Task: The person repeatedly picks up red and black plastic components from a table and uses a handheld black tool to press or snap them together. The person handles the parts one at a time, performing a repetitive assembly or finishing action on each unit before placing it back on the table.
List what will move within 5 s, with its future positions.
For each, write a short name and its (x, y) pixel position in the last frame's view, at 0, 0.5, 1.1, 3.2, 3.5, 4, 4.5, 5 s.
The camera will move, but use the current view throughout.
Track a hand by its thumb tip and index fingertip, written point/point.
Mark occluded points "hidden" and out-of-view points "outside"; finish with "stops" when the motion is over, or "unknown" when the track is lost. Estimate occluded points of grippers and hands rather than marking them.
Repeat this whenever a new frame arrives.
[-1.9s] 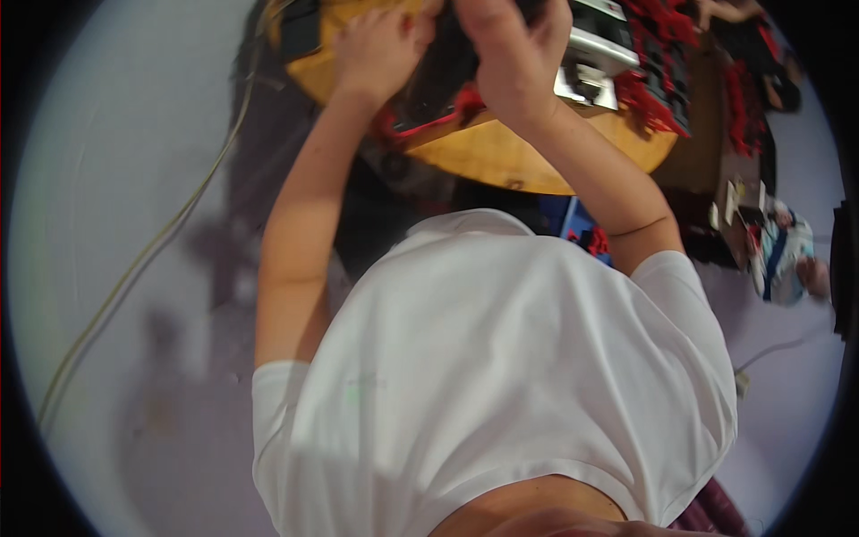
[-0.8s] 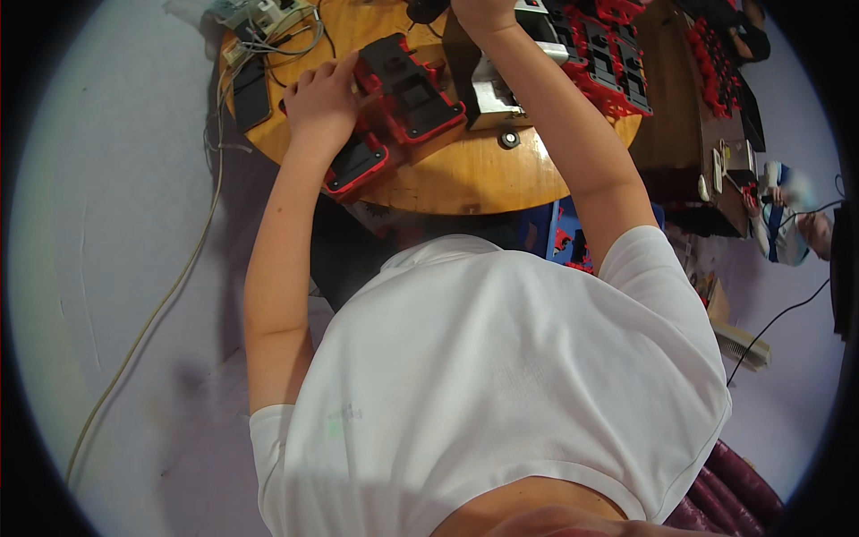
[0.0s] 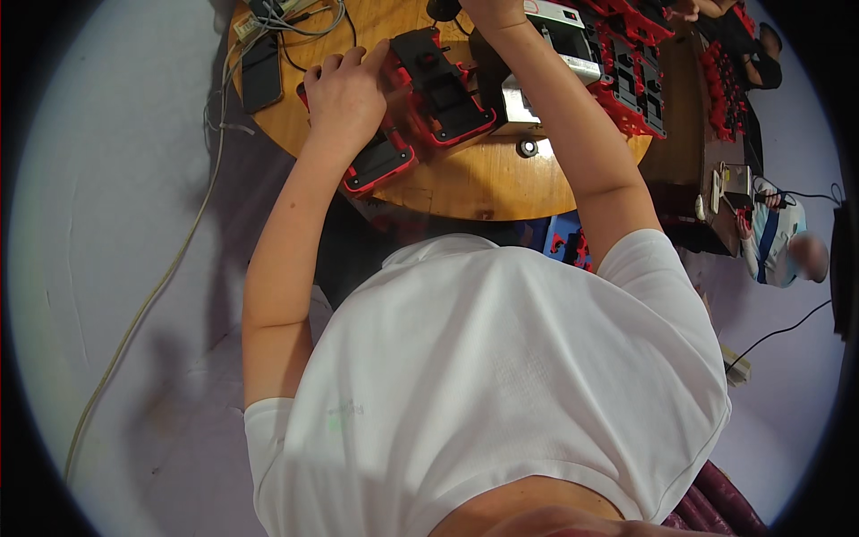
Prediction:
black electric screwdriver: (447, 8) (601, 73) (595, 78) (586, 54) (621, 74) (498, 33) (357, 18) (356, 27)
left hand: (371, 72)/(382, 42) (367, 66)/(378, 37) (368, 66)/(376, 39) (371, 69)/(368, 46) (365, 68)/(361, 45) (371, 91)/(316, 53) (382, 86)/(325, 58) (378, 85)/(325, 58)
right hand: outside (624, 11)/(625, 12) (628, 7)/(623, 9) outside (608, 47)/(631, 41) outside outside outside

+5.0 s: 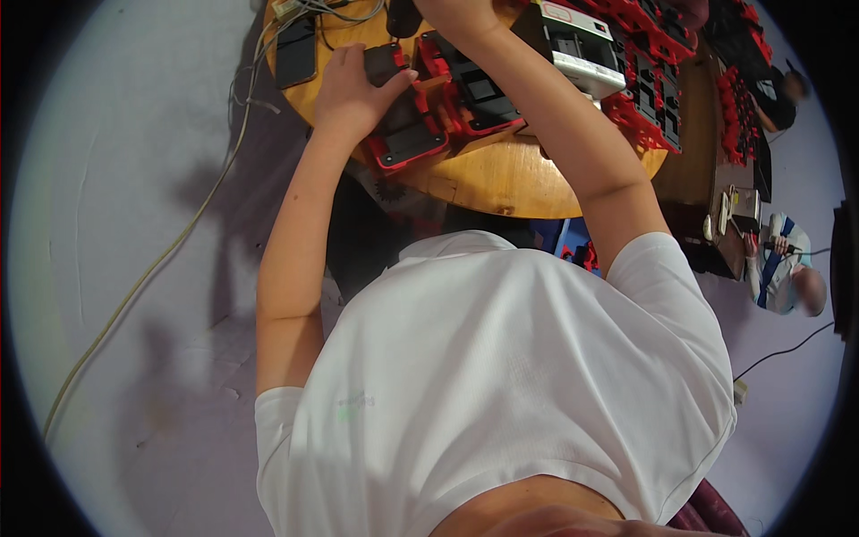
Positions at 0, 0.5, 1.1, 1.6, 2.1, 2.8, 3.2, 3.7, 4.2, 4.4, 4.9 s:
black electric screwdriver: (407, 13) (660, 95) (653, 96) (413, 5) (333, 13) outside (599, 39) (518, 78) (463, 87) (448, 88) (470, 96)
red and black plastic assembly: (470, 87) (470, 87) (470, 87) (470, 87) (470, 87) (470, 87) (467, 82) (395, 162) (406, 116) (405, 128) (421, 121)
left hand: (410, 77)/(359, 46) (399, 74)/(349, 45) (396, 74)/(346, 45) (398, 87)/(353, 64) (411, 90)/(355, 65) (435, 70)/(381, 13) (482, 61)/(426, 34) (391, 82)/(401, 82) (414, 58)/(404, 76) (412, 68)/(401, 88) (427, 66)/(416, 90)
right hand: outside (638, 74)/(670, 66) (631, 70)/(657, 69) outside outside outside outside (479, 85)/(493, 35) (447, 66)/(456, 59) (433, 68)/(441, 63) (454, 70)/(461, 60)

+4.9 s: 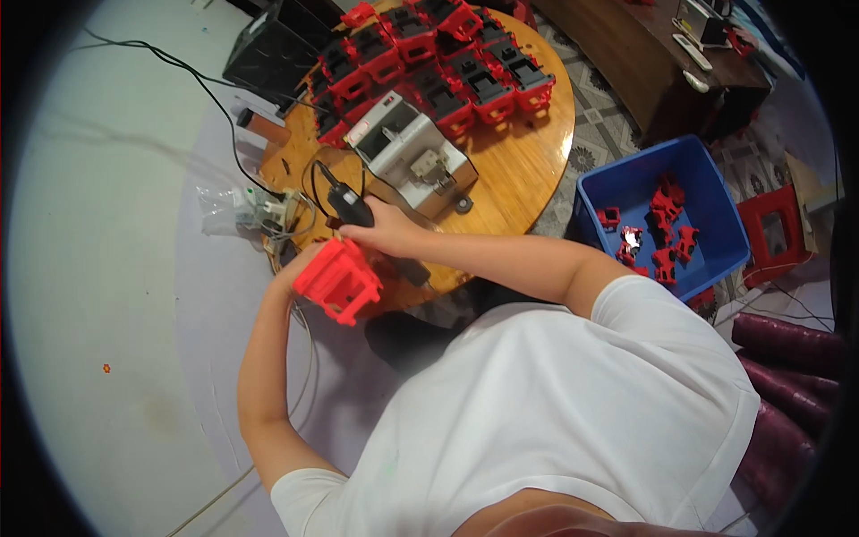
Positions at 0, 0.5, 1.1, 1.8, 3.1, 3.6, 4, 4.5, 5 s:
black electric screwdriver: (376, 231) (369, 225) (372, 233) (377, 244) (350, 180) (372, 166) (374, 175) (369, 165) (389, 135)
red and black plastic assembly: (338, 281) (336, 273) (527, 184) (337, 67) hidden hidden hidden hidden hidden
red and black plastic assembly: hidden hidden hidden hidden (265, 211) (347, 223) stops
red and black plastic assembly: hidden hidden hidden hidden (287, 264) (301, 271) (313, 282) (316, 281) (321, 282)
left hand: (337, 239)/(353, 251) (325, 229)/(334, 233) (559, 155)/(552, 137) (360, 84)/(354, 63) (301, 236)/(271, 226) (380, 254)/(350, 225) (365, 282)/(328, 280) (366, 283)/(343, 274) (354, 204)/(329, 189)
right hand: (342, 234)/(358, 212) (336, 229)/(357, 217) (345, 222)/(358, 211) (347, 252)/(365, 245) (318, 174)/(331, 174) (333, 150)/(351, 155) (331, 145)/(345, 150) (324, 120)/(340, 131) (343, 122)/(351, 92)

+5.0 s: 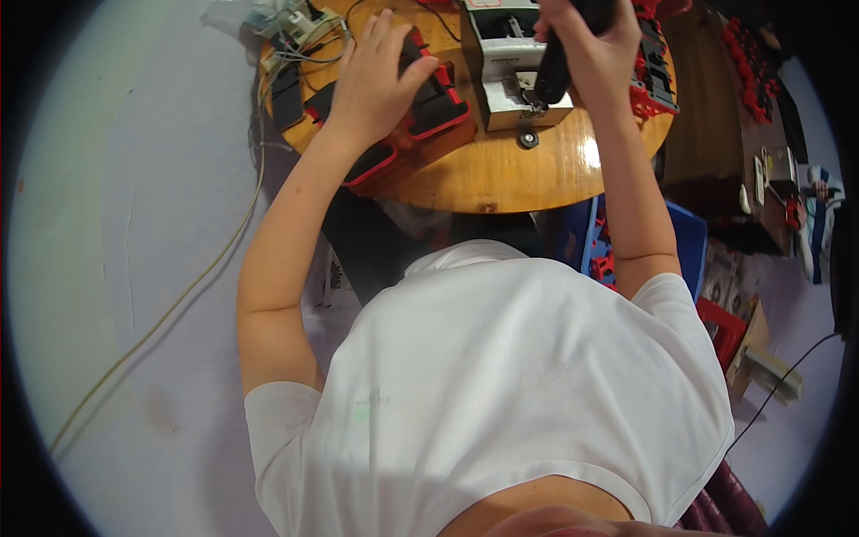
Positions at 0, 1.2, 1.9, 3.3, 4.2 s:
black electric screwdriver: (570, 40) (576, 48) (577, 49) (487, 46) (588, 52)
left hand: (434, 64)/(409, 31) (471, 130)/(462, 79) (449, 64)/(434, 32) (382, 79)/(377, 59) (379, 80)/(369, 61)
right hand: outside (553, 28)/(584, 10) (553, 20)/(582, 7) (469, 20)/outside (571, 29)/(594, 12)

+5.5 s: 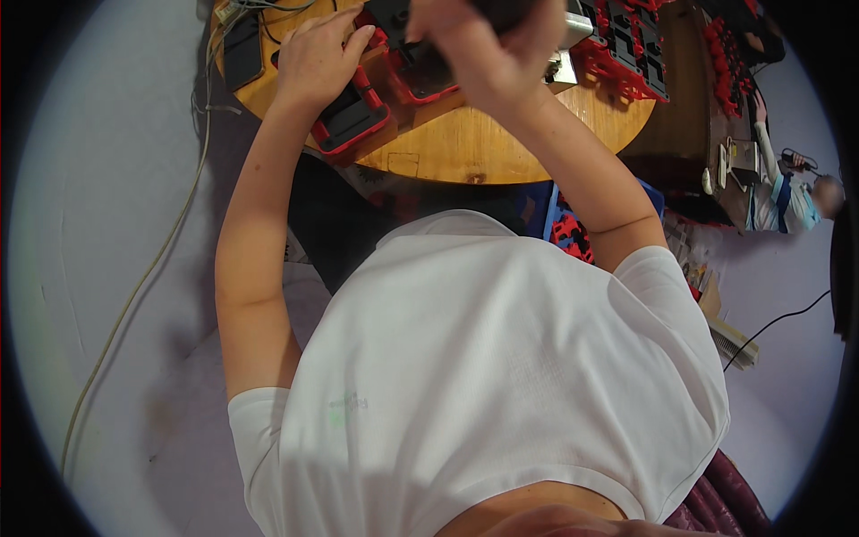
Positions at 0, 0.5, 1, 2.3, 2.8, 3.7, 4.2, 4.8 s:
black electric screwdriver: (463, 30) (576, 31) (584, 42) (560, 26) (587, 38) (309, 81) (385, 51) (595, 49)
left hand: (354, 38)/(344, 22) (367, 28)/(357, 4) (363, 29)/(353, 7) (370, 29)/(358, 5) (346, 43)/(314, 17) (346, 28)/outside (352, 41)/(322, 19) (340, 44)/(315, 22)
right hand: (415, 3)/outside outside outside outside outside (289, 114)/(285, 3) outside (611, 12)/(634, 2)

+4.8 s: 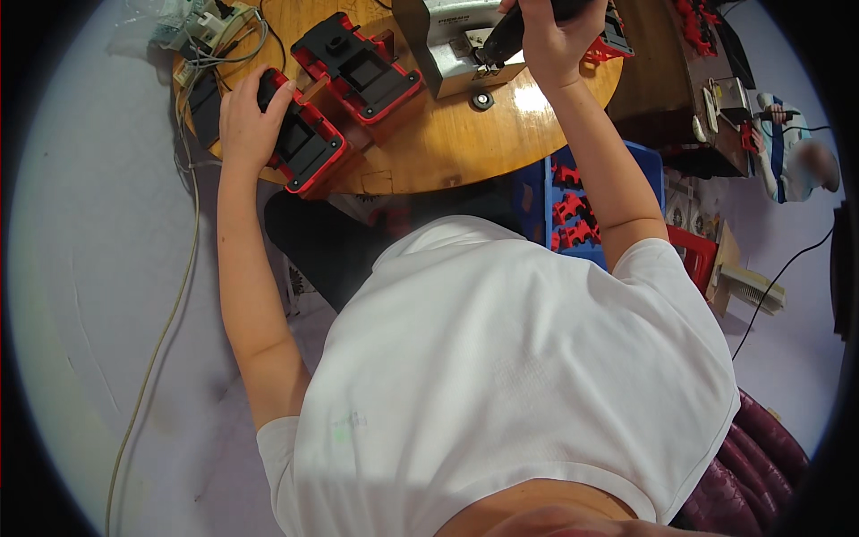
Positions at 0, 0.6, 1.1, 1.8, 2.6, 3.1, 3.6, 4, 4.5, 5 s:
black electric screwdriver: (526, 21) outside outside outside (285, 19) (275, 29) outside (513, 12) (244, 44) (237, 57)
left hand: (291, 85)/(264, 68) (294, 81)/(295, 42) (297, 86)/(301, 46) (300, 78)/(295, 45) (306, 75)/(285, 47) (307, 75)/(285, 52) (297, 76)/(278, 57) (294, 91)/(253, 71) (306, 87)/(258, 74) (311, 88)/(263, 74)
right hand: outside outside outside outside outside outside outside outside outside (177, 17)/outside

